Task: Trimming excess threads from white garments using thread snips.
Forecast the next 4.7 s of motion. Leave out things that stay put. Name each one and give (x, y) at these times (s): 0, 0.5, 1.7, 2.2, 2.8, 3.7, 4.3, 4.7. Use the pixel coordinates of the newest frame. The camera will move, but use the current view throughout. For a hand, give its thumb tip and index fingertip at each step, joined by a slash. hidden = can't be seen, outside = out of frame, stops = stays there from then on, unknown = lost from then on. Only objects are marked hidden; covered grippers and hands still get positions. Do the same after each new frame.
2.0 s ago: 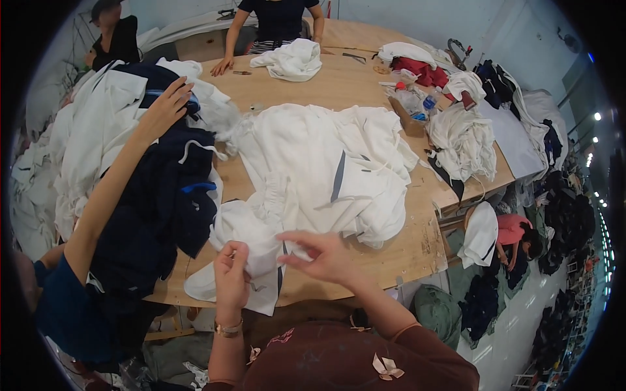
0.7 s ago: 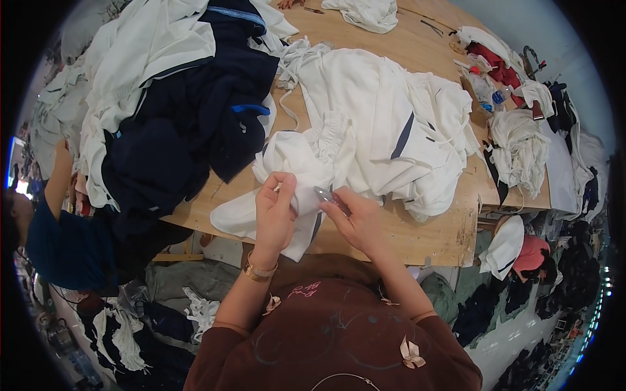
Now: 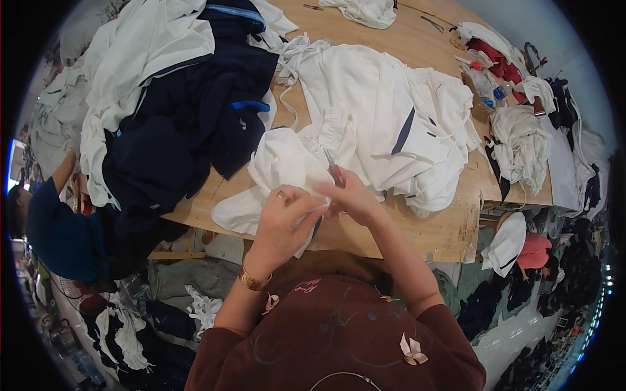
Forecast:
white shorts with navy stripe: (286, 176) (294, 173) (273, 175) (284, 167) (295, 168) (292, 171) (282, 174) (282, 168)
red thread snips: (335, 171) (362, 175) (392, 188) (334, 204) (384, 164) (383, 181) (344, 190) (332, 194)
left hand: (318, 208)/(315, 203) (310, 208)/(314, 197) (296, 226)/(291, 221) (272, 139)/(288, 139) (335, 205)/(330, 215) (310, 190)/(320, 193) (267, 184)/(275, 186) (296, 194)/(292, 194)
right hand: (323, 173)/(329, 183) (332, 184)/(351, 188) (369, 185)/(379, 197) (307, 218)/(329, 217) (358, 161)/(374, 173) (353, 173)/(368, 191) (340, 190)/(346, 192) (321, 192)/(322, 182)

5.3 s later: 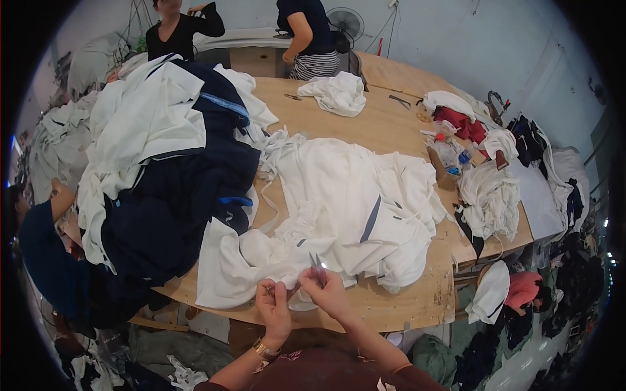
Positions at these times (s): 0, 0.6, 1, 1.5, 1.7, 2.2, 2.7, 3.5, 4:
white shorts with navy stripe: (264, 259) (266, 264) (262, 265) (262, 263) (262, 263) (262, 263) (262, 265) (256, 269) (256, 262)
red thread snips: (319, 271) (333, 262) (311, 278) (306, 279) (304, 279) (304, 281) (303, 283) (313, 274) (326, 269)
left hand: (280, 283)/(280, 284) (267, 270)/(287, 264) (265, 274)/(286, 268) (267, 276)/(286, 269) (268, 277)/(290, 274) (266, 276)/(288, 271) (267, 279)/(289, 275) (293, 281)/(308, 284) (294, 276)/(310, 278)
right hand: (301, 278)/(301, 280) (314, 274)/(313, 275) (304, 283)/(312, 277) (299, 286)/(311, 279) (299, 287)/(311, 280) (301, 288)/(311, 281) (298, 289)/(311, 281) (307, 278)/(309, 276) (313, 269)/(317, 273)

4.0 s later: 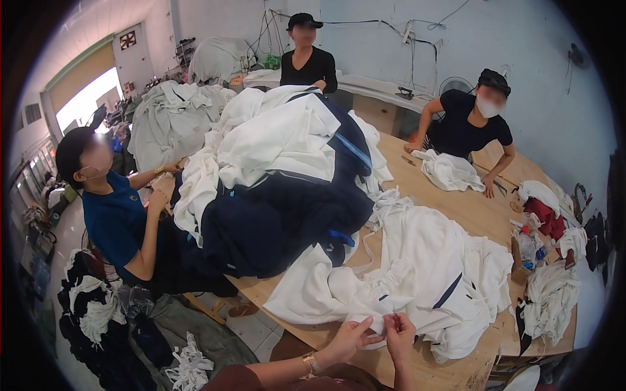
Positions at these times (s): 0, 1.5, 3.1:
white shorts with navy stripe: (340, 293) (354, 292) (355, 293)
red thread snips: (396, 321) (383, 322) (389, 320)
left hand: (368, 316)/(380, 323) (373, 302)/(381, 306) (376, 314)/(381, 301)
right hand: (386, 317)/(387, 322) (374, 325)/(381, 308) (383, 320)/(392, 305)

